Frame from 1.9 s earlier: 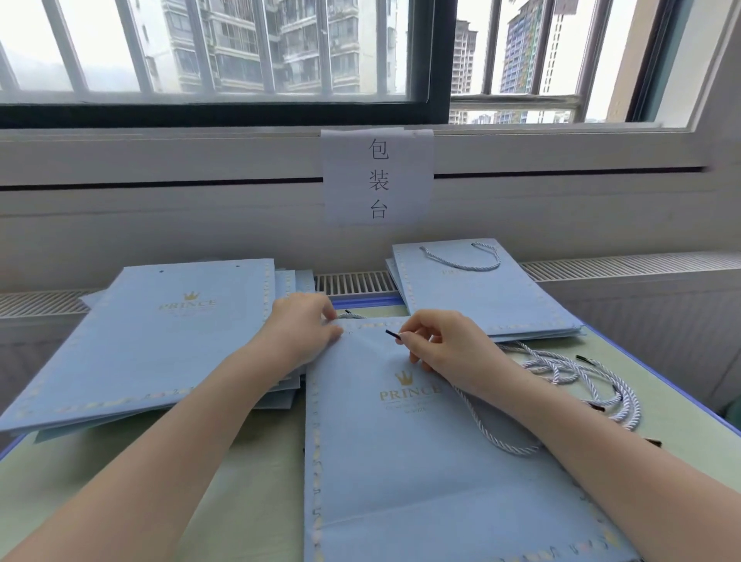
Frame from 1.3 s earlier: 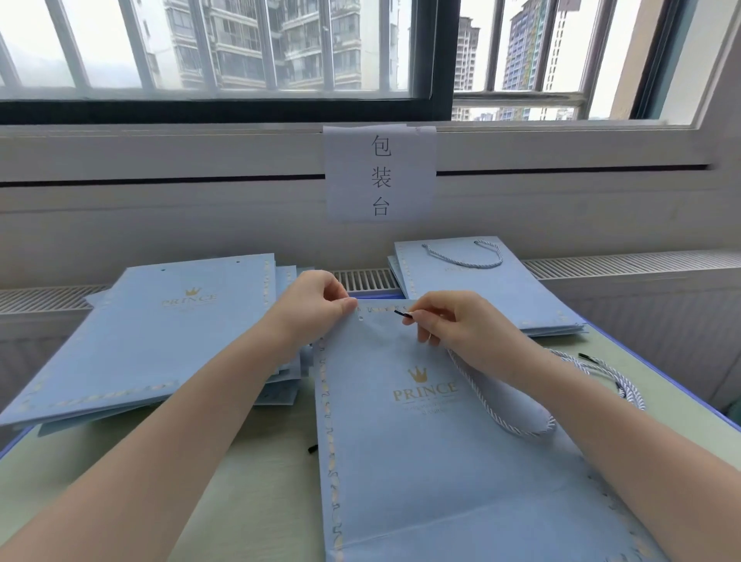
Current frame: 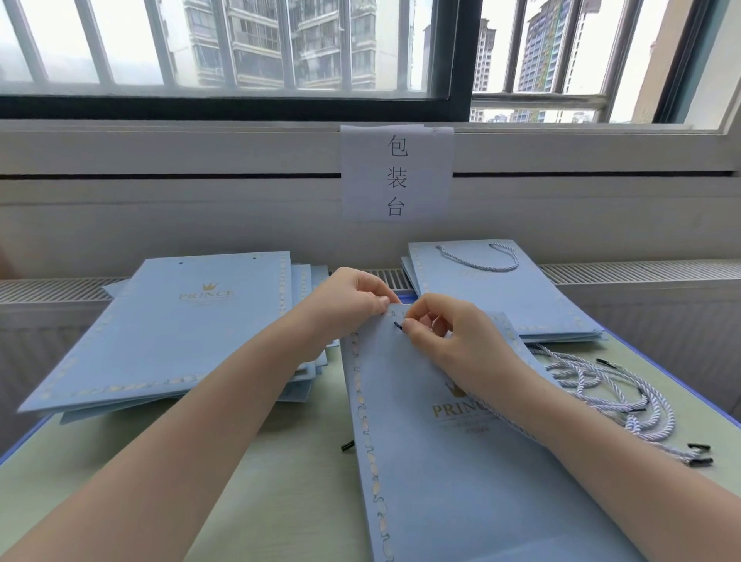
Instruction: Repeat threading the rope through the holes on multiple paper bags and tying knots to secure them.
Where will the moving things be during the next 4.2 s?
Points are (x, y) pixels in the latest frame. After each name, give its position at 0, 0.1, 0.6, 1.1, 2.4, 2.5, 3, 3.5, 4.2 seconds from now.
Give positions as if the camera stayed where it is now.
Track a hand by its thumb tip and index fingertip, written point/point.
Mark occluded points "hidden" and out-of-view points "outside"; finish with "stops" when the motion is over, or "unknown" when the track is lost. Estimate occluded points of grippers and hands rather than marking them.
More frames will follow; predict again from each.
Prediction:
light blue paper gift bag: (477, 446) (477, 446) (474, 449) (473, 452) (478, 465) (478, 465) (482, 469) stops
twisted pale rope with black tips: (509, 421) (490, 402) (407, 321) (399, 322) (459, 269) (457, 264) (454, 264) (422, 272) (455, 398)
left hand: (387, 300)/(401, 309) (388, 299)/(402, 308) (371, 294)/(373, 313) (383, 274)/(380, 301) (369, 305)/(344, 333) (394, 302)/(365, 323) (408, 295)/(393, 328) (388, 246)/(389, 308) (426, 328)/(414, 320)
right hand: (404, 322)/(407, 334) (404, 319)/(409, 332) (396, 317)/(417, 328) (388, 322)/(398, 324) (508, 227)/(496, 223) (505, 230)/(491, 225) (518, 229)/(500, 219) (482, 259)/(477, 289) (451, 301)/(448, 308)

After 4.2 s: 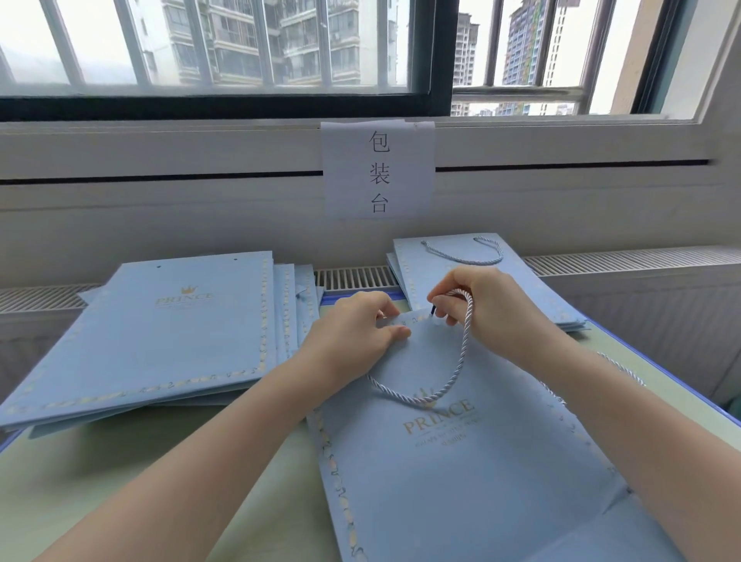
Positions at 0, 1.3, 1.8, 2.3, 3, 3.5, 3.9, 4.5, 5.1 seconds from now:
light blue paper gift bag: (469, 463) (475, 448) (443, 468) (441, 479) (434, 477) (428, 485) (428, 482) (428, 457) (361, 331)
twisted pale rope with black tips: (440, 393) (461, 386) (413, 414) (407, 435) (397, 443) (397, 455) (399, 445) (420, 330) (366, 291)
left hand: (410, 324)/(397, 317) (422, 267)/(417, 278) (386, 305)/(374, 312) (371, 329)/(377, 342) (348, 334)/(376, 328) (367, 334)/(376, 322) (372, 328)/(375, 328) (383, 312)/(354, 329) (281, 182)/(279, 203)
right hand: (433, 296)/(430, 303) (460, 243)/(455, 238) (411, 306)/(405, 298) (398, 326)/(400, 323) (394, 326)/(399, 333) (385, 332)/(390, 328) (392, 317)/(387, 318) (443, 259)/(435, 259) (430, 279)/(439, 272)

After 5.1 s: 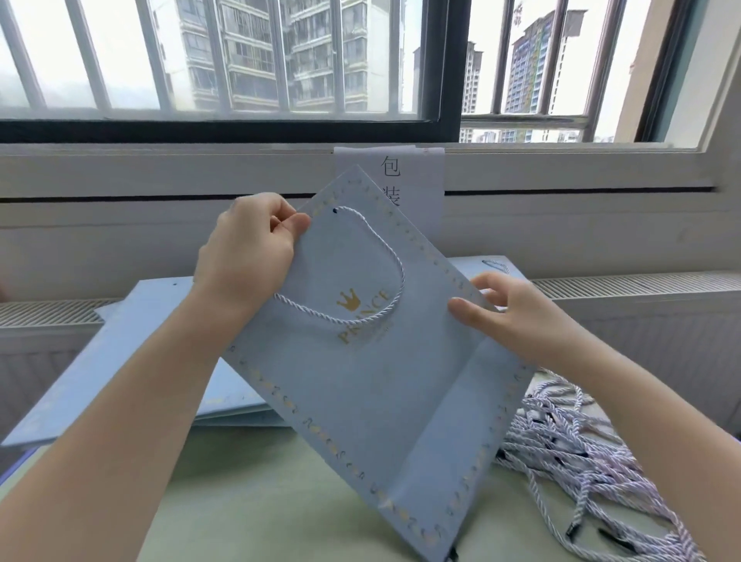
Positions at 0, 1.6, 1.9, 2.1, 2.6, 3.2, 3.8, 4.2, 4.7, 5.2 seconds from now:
light blue paper gift bag: (382, 359) hidden (388, 323) (406, 312) (415, 359) (465, 464) (479, 490) (483, 492) (479, 500) (472, 503)
twisted pale rope with black tips: hidden (411, 446) (502, 370) (494, 373) (533, 364) (512, 382) (401, 365) (451, 378) (404, 349) (397, 356)
right hand: (443, 304)/(452, 297) (401, 349)/(383, 369) (470, 285)/(462, 306) (490, 275)/(489, 300) (509, 249)/(503, 268) (460, 317)/(448, 319) (412, 353)/(391, 351) (444, 301)/(428, 329) (430, 342)/(398, 338) (399, 356)/(389, 353)

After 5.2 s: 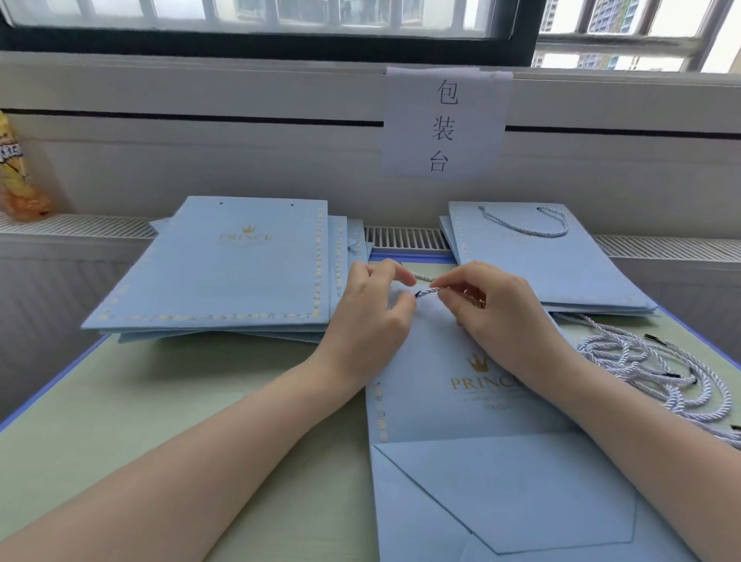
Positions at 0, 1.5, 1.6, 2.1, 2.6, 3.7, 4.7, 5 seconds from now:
twisted pale rope with black tips: (438, 291) (441, 301) (438, 301) (444, 302) (433, 298) (433, 277) (493, 283) (486, 339)
left hand: (407, 287)/(415, 277) (388, 289)/(401, 272) (388, 290)/(401, 273) (389, 273)/(409, 271) (397, 257)/(380, 296) (398, 257)/(370, 295) (407, 290)/(421, 283) (418, 309)/(435, 309)
right hand: (439, 290)/(429, 286) (432, 305)/(420, 303) (429, 306)/(421, 304) (413, 301)/(421, 290) (404, 301)/(409, 282) (453, 259)/(459, 273) (532, 218)/(533, 265) (479, 268)/(480, 269)

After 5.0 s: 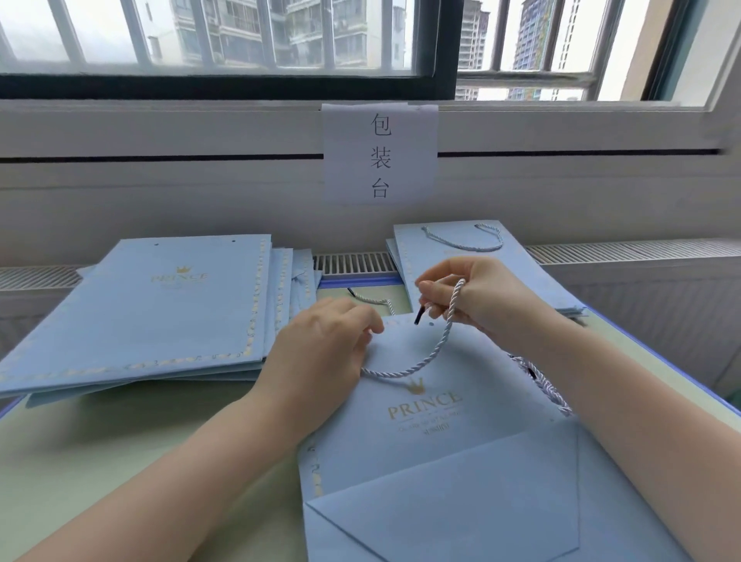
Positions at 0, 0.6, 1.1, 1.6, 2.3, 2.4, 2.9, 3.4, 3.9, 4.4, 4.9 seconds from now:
light blue paper gift bag: (452, 454) (459, 457) (460, 460) (464, 464) (463, 469) (463, 468) (459, 468) (457, 472) (453, 475) (451, 473) (447, 467)
twisted pale rope with black tips: (431, 356) (427, 378) (419, 394) (425, 389) (411, 416) (411, 413) (410, 411) (391, 419) (373, 453) (366, 468) (369, 448)
left hand: (361, 333)/(377, 331) (424, 307)/(406, 322) (426, 312)/(420, 315) (433, 323)/(422, 328) (428, 314)/(417, 328) (427, 309)/(422, 318) (415, 313)/(421, 320) (410, 313)/(414, 324) (411, 305)/(410, 320) (400, 304)/(421, 321) (391, 298)/(411, 297)
right hand: (417, 287)/(418, 288) (430, 310)/(427, 308) (433, 302)/(418, 306) (442, 295)/(444, 298) (430, 327)/(426, 335) (426, 318)/(427, 327) (432, 313)/(424, 314) (408, 308)/(426, 312) (410, 320)/(419, 316) (399, 312)/(404, 295) (411, 281)/(400, 287)

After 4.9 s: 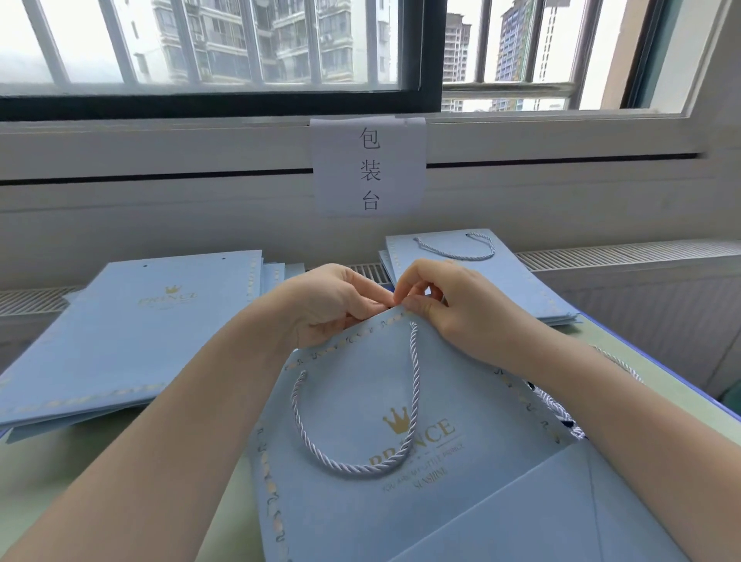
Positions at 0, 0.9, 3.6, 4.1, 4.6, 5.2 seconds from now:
light blue paper gift bag: (449, 487) (474, 441) (167, 372) (327, 247) (371, 223) (464, 263)
twisted pale rope with black tips: hidden hidden (171, 309) (310, 213) (361, 182) (456, 249)
twisted pale rope with black tips: (368, 469) (375, 352) hidden hidden hidden hidden
left hand: (386, 313)/(406, 312) (456, 377)/(439, 346) unknown
right hand: (405, 296)/(394, 303) (464, 278)/(443, 281) (294, 355)/(267, 361) (444, 248)/(443, 235) (377, 285)/(375, 290) (475, 286)/(470, 305)

